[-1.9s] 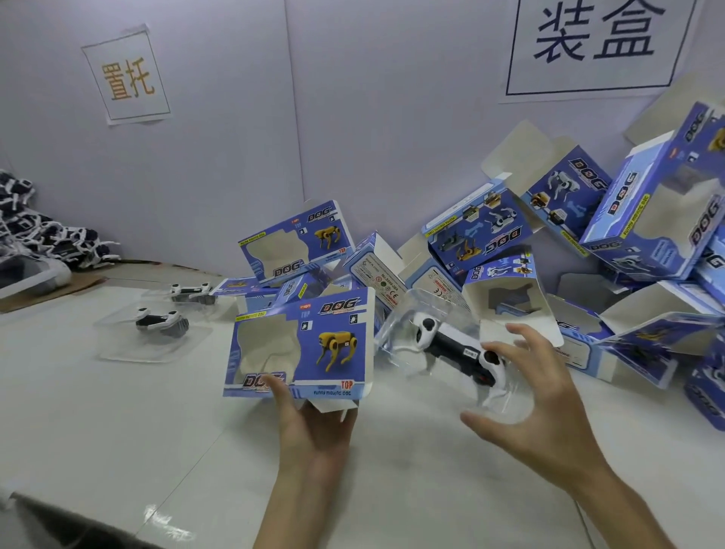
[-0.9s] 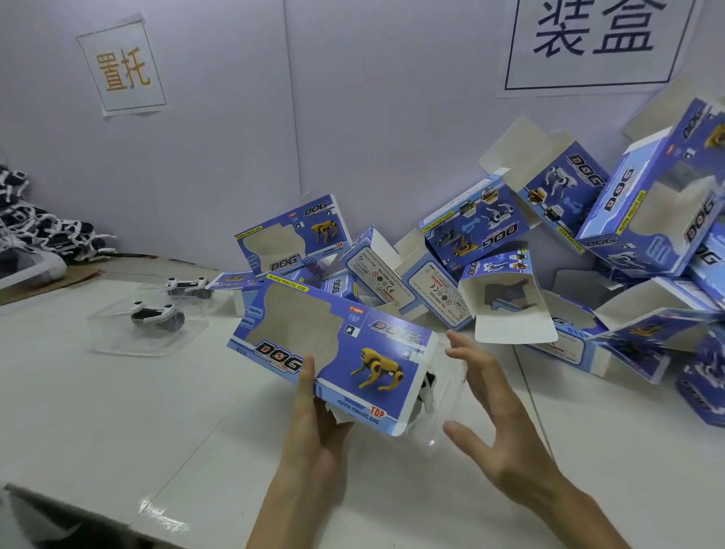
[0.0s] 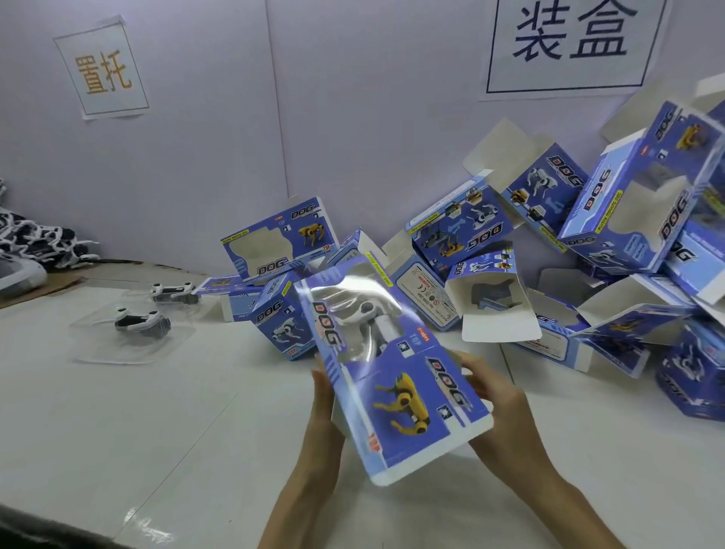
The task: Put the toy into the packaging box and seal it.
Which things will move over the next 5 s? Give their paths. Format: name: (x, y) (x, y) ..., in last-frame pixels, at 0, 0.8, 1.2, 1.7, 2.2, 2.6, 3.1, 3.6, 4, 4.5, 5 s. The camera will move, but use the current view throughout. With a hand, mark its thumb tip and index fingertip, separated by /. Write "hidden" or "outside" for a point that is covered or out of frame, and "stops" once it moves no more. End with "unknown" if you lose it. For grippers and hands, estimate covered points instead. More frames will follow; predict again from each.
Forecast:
blue DOG window box: (387, 364) (413, 373) (402, 370) (409, 376) (412, 379) (395, 387) (411, 387) (448, 355) (443, 363) (440, 372) (448, 373)
toy robot dog in clear tray: (372, 331) (420, 373) (406, 380) (395, 347) (401, 348) (385, 357) (397, 357) (443, 365) (442, 371) (445, 376) (447, 377)
left hand: (329, 363)/(359, 360) (393, 401)/(393, 388) (370, 381)/(362, 361) (374, 386)/(362, 361) (390, 403)/(366, 351) (364, 407)/(351, 362) (369, 398)/(362, 360) (414, 412)/(383, 348) (412, 410)/(370, 344) (426, 426)/(405, 363) (427, 423)/(424, 376)
right hand: (427, 403)/(439, 360) (458, 368)/(463, 359) (445, 377)/(446, 362) (439, 386)/(448, 381) (445, 391)/(458, 386) (426, 407)/(439, 386) (428, 403)/(451, 394) (505, 364)/(501, 335) (498, 369)/(508, 329) (499, 380)/(495, 327) (493, 385)/(497, 322)

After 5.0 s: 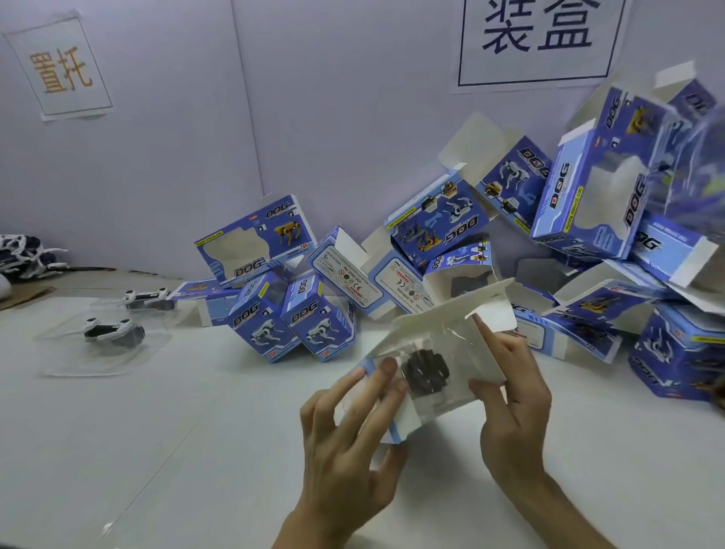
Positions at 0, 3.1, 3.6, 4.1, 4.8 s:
blue DOG window box: (425, 368) (451, 421) stops
left hand: (405, 420)/(399, 374) (545, 432)/(489, 351) (533, 435)/(480, 345) (532, 426)/(483, 339) (522, 426)/(486, 327)

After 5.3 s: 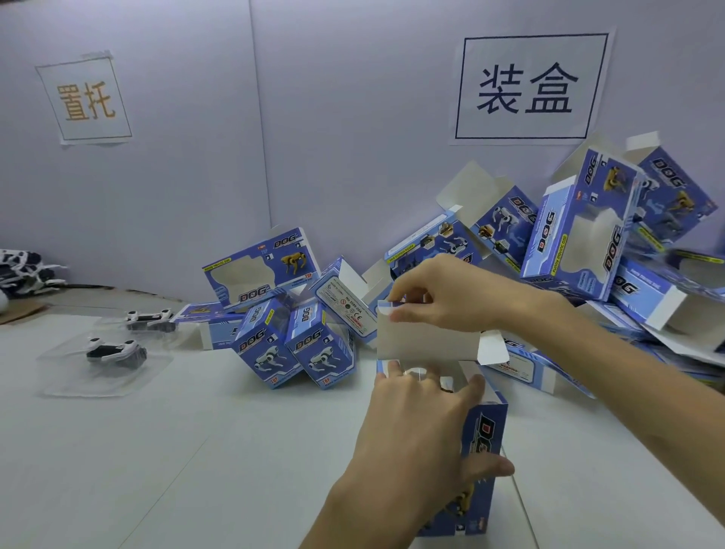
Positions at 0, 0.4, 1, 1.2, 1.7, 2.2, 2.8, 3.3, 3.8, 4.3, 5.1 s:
blue DOG window box: (447, 448) (448, 454) (456, 462) (454, 457) (455, 451) (447, 452) (448, 450) (446, 448) (443, 453) stops
left hand: (516, 456)/(485, 361) (513, 455)/(481, 366) (509, 462)/(482, 363) (499, 449)/(481, 362) (489, 457)/(476, 392) (486, 513)/(486, 451) (477, 510)/(482, 469) (484, 524)/(486, 496) (408, 402)/(417, 387) (405, 402)/(415, 387) (401, 404)/(410, 380)
right hand: (386, 310)/(387, 310) (420, 300)/(406, 293) (430, 292)/(407, 281) (448, 328)/(417, 324) (451, 362)/(425, 350) (458, 387)/(428, 381) (486, 393)/(467, 378) (485, 399)/(466, 382) (482, 411)/(469, 384) (479, 410)/(466, 391) (469, 407)/(461, 384)

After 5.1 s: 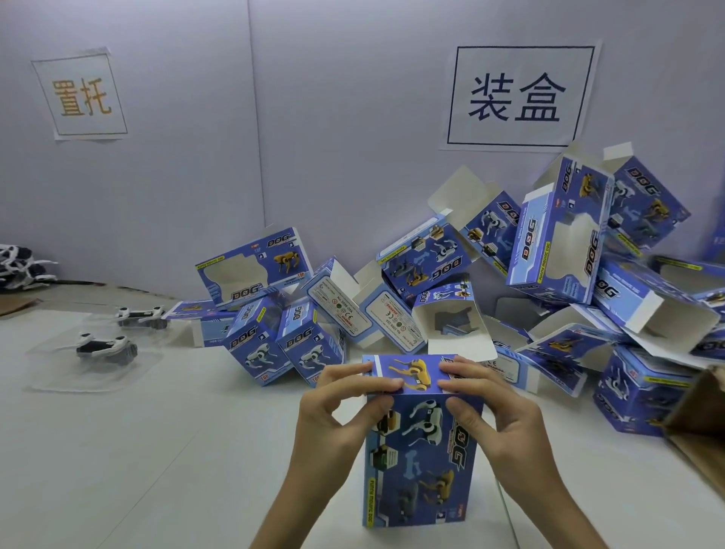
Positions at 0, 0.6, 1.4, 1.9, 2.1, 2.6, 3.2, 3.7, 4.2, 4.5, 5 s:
blue DOG window box: (421, 444) (421, 445) (415, 387) (637, 373) outside outside hidden hidden hidden hidden hidden
toy robot dog in clear tray: hidden hidden (421, 359) (646, 366) outside hidden hidden hidden hidden hidden hidden
blue DOG window box: (561, 232) (561, 232) (561, 232) (561, 232) (561, 232) (561, 232) (561, 228) (520, 239) (388, 391) (369, 367) (390, 385)
left hand: (386, 398)/(395, 375) (399, 392)/(396, 366) (455, 457)/(455, 467) (450, 506)/(449, 444) unknown
right hand: (451, 402)/(443, 379) (461, 401)/(449, 389) (491, 363)/(451, 388) (681, 449)/(641, 426) outside (695, 373)/(722, 348) (544, 288)/(529, 250) (570, 253)/(574, 220) (475, 408)/(447, 394) (461, 363)/(451, 351) (437, 368)/(437, 364)

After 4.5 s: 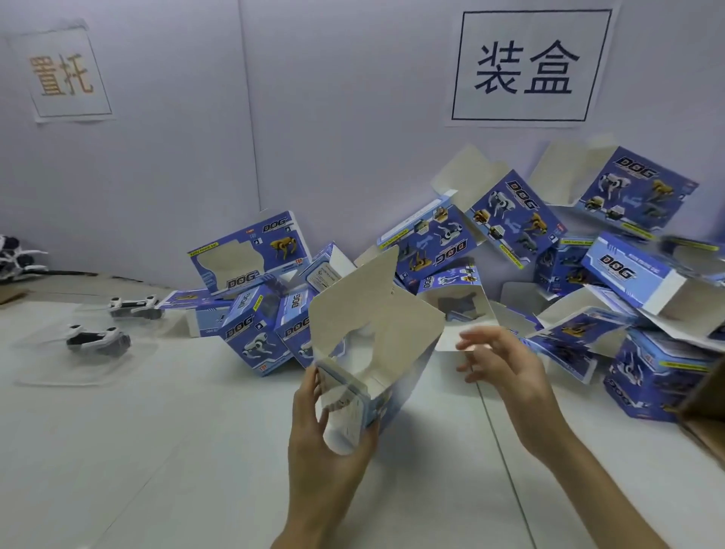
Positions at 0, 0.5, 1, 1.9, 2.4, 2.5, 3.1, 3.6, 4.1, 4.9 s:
blue DOG window box: (374, 357) (396, 376) (386, 382) (399, 390) (431, 347) (433, 343) (441, 344) (445, 336) (458, 323) (373, 365)
toy robot dog in clear tray: (96, 341) (96, 341) (96, 341) (96, 341) (96, 341) (96, 341) (112, 357) (297, 425) (432, 434) (448, 455)
left hand: (382, 422)/(321, 360) (379, 423)/(340, 364) (338, 403)/(336, 388) (331, 398)/(339, 384) (249, 353)/(255, 352) (210, 347)/(202, 329) (142, 363)/(132, 360) (345, 470)/(337, 443) (465, 461)/(467, 469) (321, 343)/(352, 356)
right hand: (472, 351)/(461, 339) (447, 357)/(445, 353) (425, 374)/(429, 367) (455, 367)/(432, 365) (492, 346)/(481, 342) (498, 343)/(487, 339) (505, 340)/(492, 333) (512, 337)/(503, 332) (531, 331)/(520, 325) (441, 387)/(440, 339)

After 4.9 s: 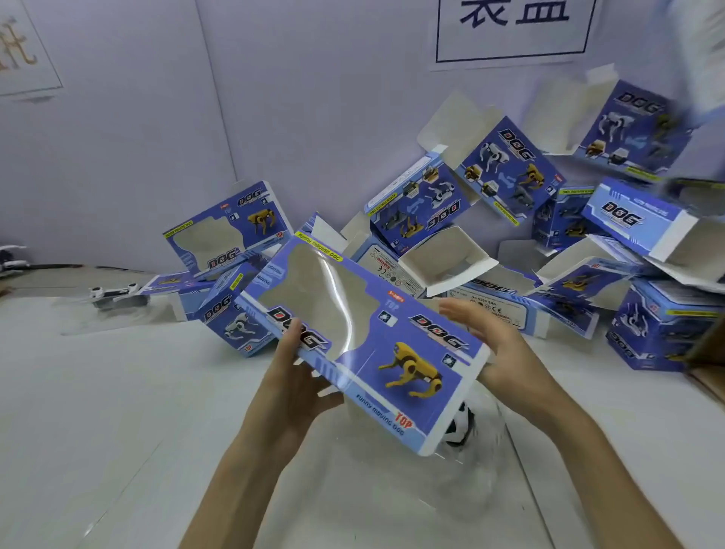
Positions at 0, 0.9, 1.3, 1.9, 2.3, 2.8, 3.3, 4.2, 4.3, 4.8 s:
blue DOG window box: (360, 337) (293, 324) (356, 349) (360, 367) (396, 326) (376, 335) (393, 379) (400, 392) stops
toy robot dog in clear tray: (444, 424) (439, 352) (373, 347) (341, 331) (405, 322) (380, 315) (390, 320) hidden hidden hidden
left hand: (300, 318)/(337, 329) (235, 342)/(290, 341) (292, 345)/(323, 348) (288, 343)/(326, 338) (320, 347)/(316, 320) (318, 355)/(344, 373) (341, 360)/(337, 340) (377, 396)/(337, 336) (376, 387)/(318, 318) (386, 361)/(374, 311)
right hand: (434, 355)/(431, 304) (466, 327)/(456, 320) (423, 369)/(421, 337) (408, 381)/(419, 317) (458, 317)/(447, 322) (448, 361)/(434, 326) (452, 341)/(437, 339) (354, 328)/(387, 340) (354, 328)/(384, 343) (373, 315)/(396, 323)

